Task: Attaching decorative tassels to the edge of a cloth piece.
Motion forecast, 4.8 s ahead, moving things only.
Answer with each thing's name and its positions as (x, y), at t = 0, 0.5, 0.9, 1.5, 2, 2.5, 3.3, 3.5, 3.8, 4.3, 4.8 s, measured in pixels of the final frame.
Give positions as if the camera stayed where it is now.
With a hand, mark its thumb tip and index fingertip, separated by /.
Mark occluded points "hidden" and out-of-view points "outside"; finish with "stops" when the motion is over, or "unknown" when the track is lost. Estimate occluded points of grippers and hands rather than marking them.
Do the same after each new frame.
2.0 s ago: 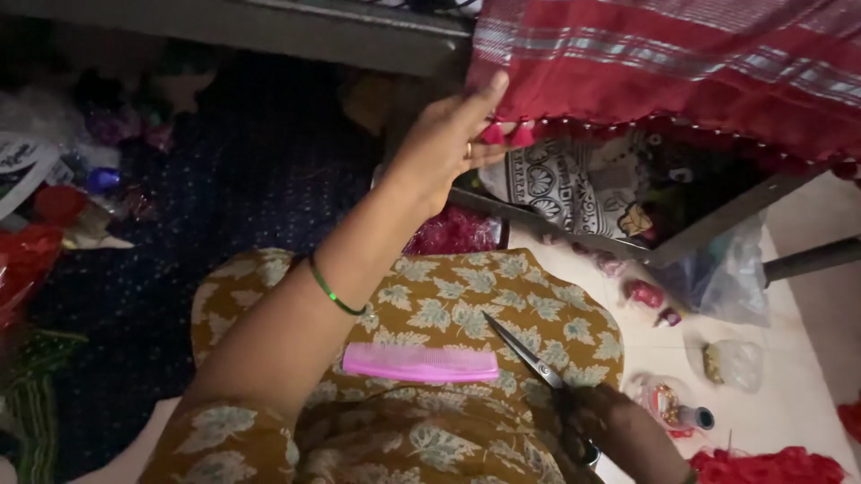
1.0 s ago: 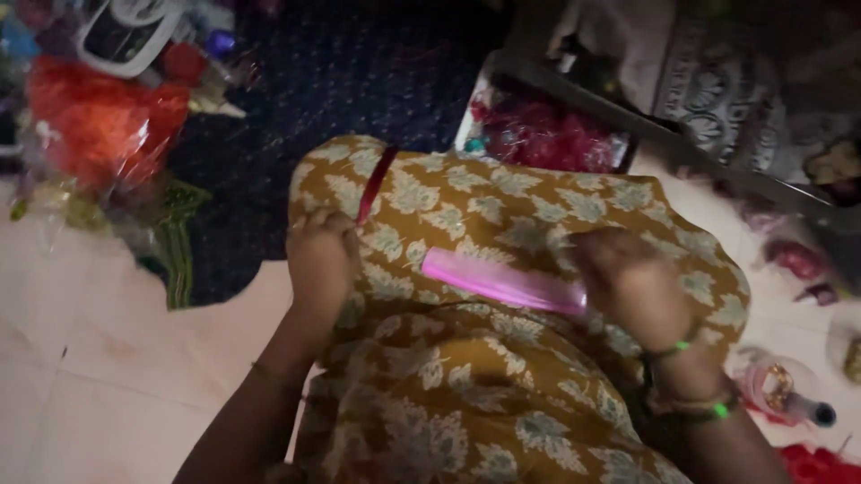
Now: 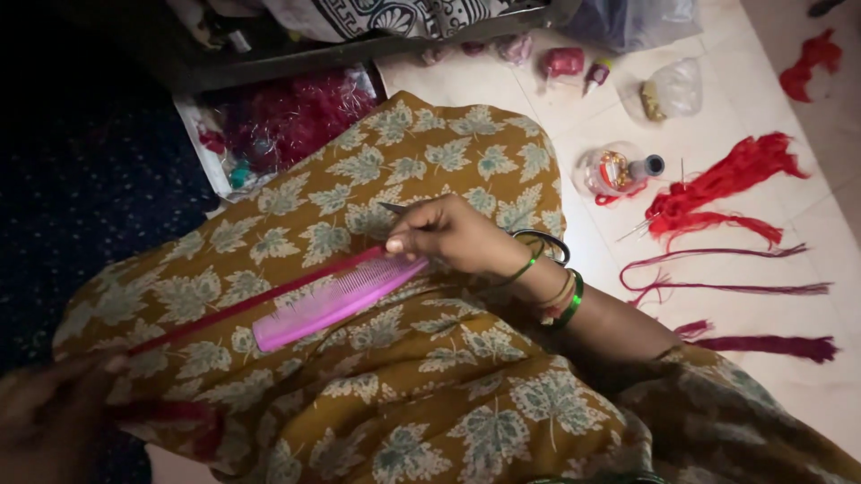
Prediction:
black-handled scissors: (518, 239) (518, 239) (518, 239) (463, 244) (489, 282) (460, 282) (464, 252) stops
long maroon thread bundle: (202, 324) (170, 331) (186, 339) (172, 349) (166, 358) (156, 359) (201, 341) (212, 334) (250, 304) (370, 191) (377, 193)
left hand: (42, 386)/(50, 376) (397, 257)/(393, 221) (395, 265)/(393, 251) (374, 219)/(369, 215) (343, 202)/(353, 202) (347, 206)/(350, 211) (338, 202)/(335, 205) (346, 203)/(344, 208) (345, 198)/(347, 202) (367, 196)/(367, 200) (373, 196)/(374, 202)
right hand: (391, 248)/(385, 250) (398, 255)/(396, 249) (418, 250)/(413, 250) (519, 302)/(514, 254) (532, 341)/(534, 323) (488, 336)/(502, 320) (625, 190)/(624, 191) (568, 209)/(572, 213) (563, 233)/(560, 220) (679, 294)/(687, 289) (582, 338)/(580, 346)

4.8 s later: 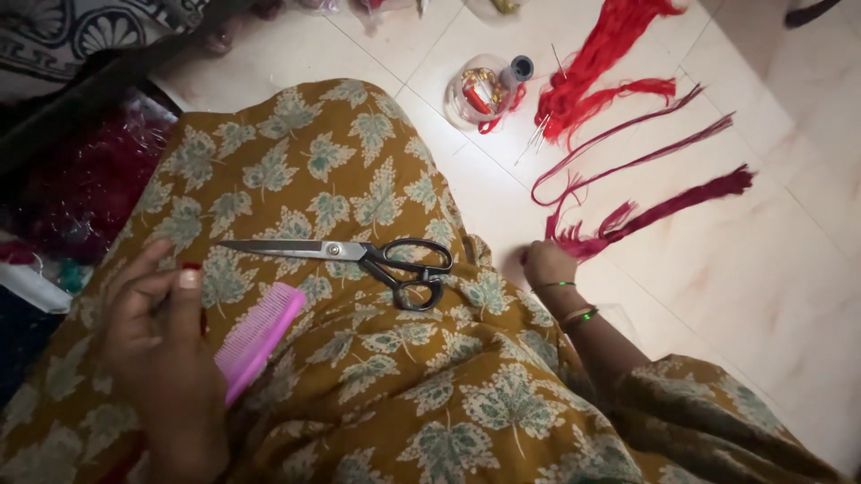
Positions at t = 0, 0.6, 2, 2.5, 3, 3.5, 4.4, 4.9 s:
long maroon thread bundle: (192, 269) outside outside outside outside outside outside outside
left hand: (189, 275)/(194, 281) (124, 314)/(128, 318) (164, 307)/(168, 299) (146, 333)/(146, 323) (172, 371)/(177, 362) (146, 366)/(137, 369) (132, 387)/(126, 378) (150, 382)/(145, 382)
right hand: (529, 255)/(532, 261) (476, 150)/(481, 146) (491, 74)/(503, 70) (317, 183)/(288, 181) (163, 386)/(96, 392) (144, 352)/(132, 349) (193, 378)/(179, 363) (188, 391)/(175, 379)

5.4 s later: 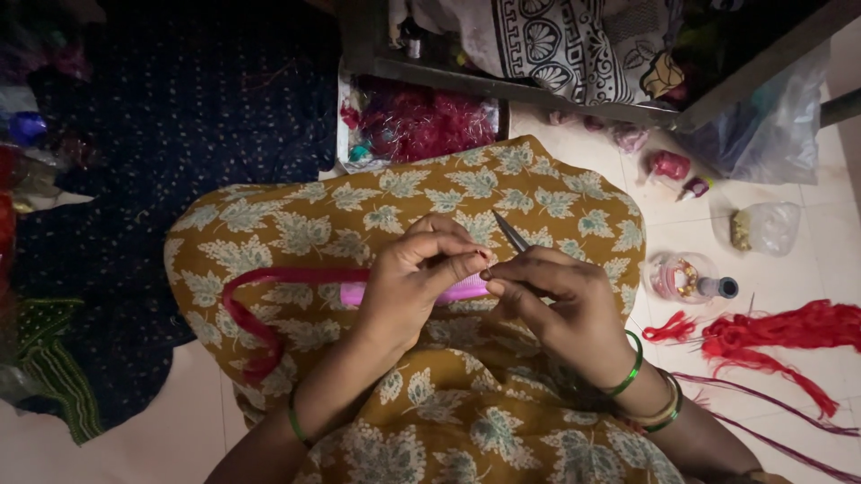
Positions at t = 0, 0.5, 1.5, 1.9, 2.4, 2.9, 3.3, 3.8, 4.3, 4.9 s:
long maroon thread bundle: (285, 274) (285, 276) (289, 277) (300, 277) (320, 285) (325, 285) (320, 287) (331, 286) (334, 299) (328, 296)
left hand: (478, 265)/(475, 263) (486, 289)/(481, 282) (489, 286)/(491, 276) (486, 278)/(493, 259) (491, 285)/(499, 268) (488, 274)/(493, 264) (487, 279)/(492, 264) (508, 289)/(513, 276) (498, 285)/(505, 274) (492, 266)/(494, 262)
right hand: (498, 291)/(490, 275) (506, 284)/(499, 268) (501, 273)/(495, 258) (516, 251)/(501, 254) (518, 264)/(511, 261) (582, 245)/(552, 229) (543, 263)/(540, 239) (536, 268)/(532, 265) (619, 220)/(600, 211) (514, 284)/(518, 273)

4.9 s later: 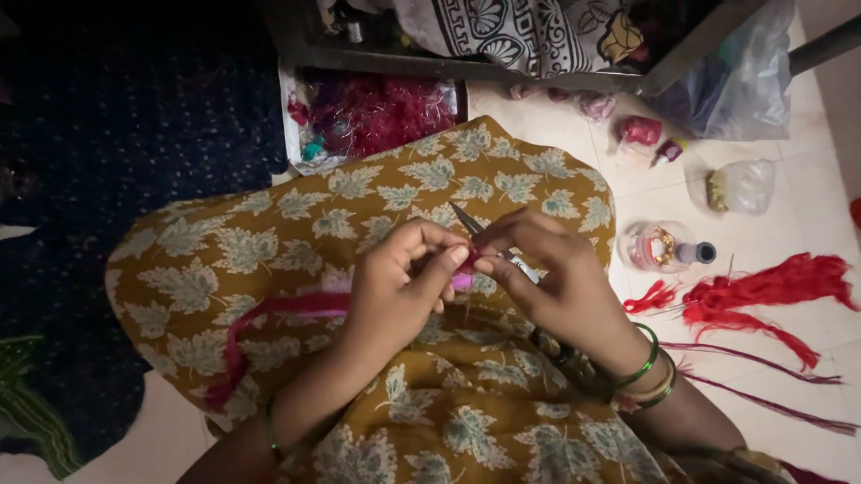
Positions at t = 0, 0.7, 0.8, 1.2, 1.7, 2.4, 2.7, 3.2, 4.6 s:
long maroon thread bundle: (289, 304) (279, 310) (287, 306) (292, 306) (407, 207) (446, 225) (469, 238) (458, 247) (437, 268)
sewing needle: hidden (436, 294) hidden hidden hidden hidden (464, 274) (468, 282) (463, 293)
left hand: (459, 253)/(461, 249) (443, 247)/(438, 244) (452, 264)/(451, 268) (415, 254)/(422, 246) (380, 175)/(384, 164) (427, 231)/(425, 221) (450, 250)/(458, 252) (447, 259)/(451, 260) (459, 289)/(464, 279)
right hand: (482, 269)/(485, 257) (483, 246)/(480, 257) (473, 248)/(469, 252) (438, 252)/(446, 252) (432, 281)/(439, 291) (563, 200)/(560, 197) (563, 205)/(561, 182) (482, 231)/(465, 232) (481, 241)/(466, 232)

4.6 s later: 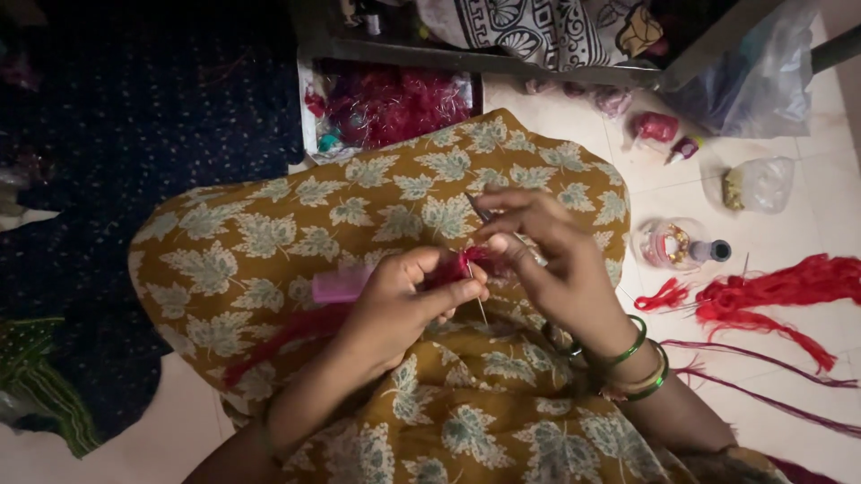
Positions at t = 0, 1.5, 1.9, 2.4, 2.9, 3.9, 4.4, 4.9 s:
long maroon thread bundle: (451, 268) (448, 290) (449, 296) (462, 291) (445, 288) (321, 315) (322, 314) (417, 276)
sewing needle: (476, 293) (465, 314) hidden hidden hidden (458, 338) (473, 322) (487, 306)
left hand: (472, 289)/(477, 279) (468, 313)/(471, 309) (469, 318)/(479, 306) (471, 314)/(484, 301) (478, 294)/(479, 276) (454, 307)/(457, 303) (453, 320)/(456, 313) (363, 266)/(371, 259)
right hand: (497, 242)/(482, 233) (486, 285)/(484, 266) (504, 261)/(481, 257) (514, 292)/(503, 275) (493, 307)/(487, 289) (489, 295)/(479, 279) (507, 291)/(488, 273) (496, 291)/(492, 294)

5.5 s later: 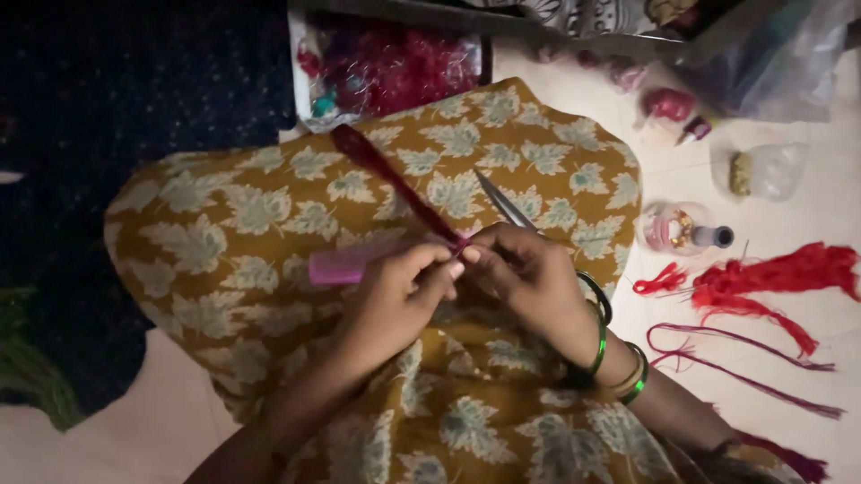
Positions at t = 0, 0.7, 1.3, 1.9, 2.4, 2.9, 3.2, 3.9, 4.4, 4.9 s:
long maroon thread bundle: (404, 191) (387, 173) (424, 174) (463, 175) (516, 122) (480, 174) (505, 206) outside (719, 201) (739, 204)
sewing needle: hidden hidden hidden hidden hidden hidden (466, 267) (661, 217) outside hidden
left hand: (452, 272)/(453, 262) (432, 221)/(439, 206) (411, 187)/(417, 175) (396, 183)/(401, 134) (506, 116)/(498, 139) (586, 82)/(568, 125) (459, 199)/(451, 217) (454, 204)/(456, 195) (843, 145)/outside (802, 146)/(804, 127)
right hand: (471, 260)/(465, 256) (457, 225)/(461, 225) (443, 265)/(438, 261) (530, 212)/(521, 209) (582, 160)/(575, 157) (512, 223)/(507, 203) (508, 287)/(513, 265) outside outside outside

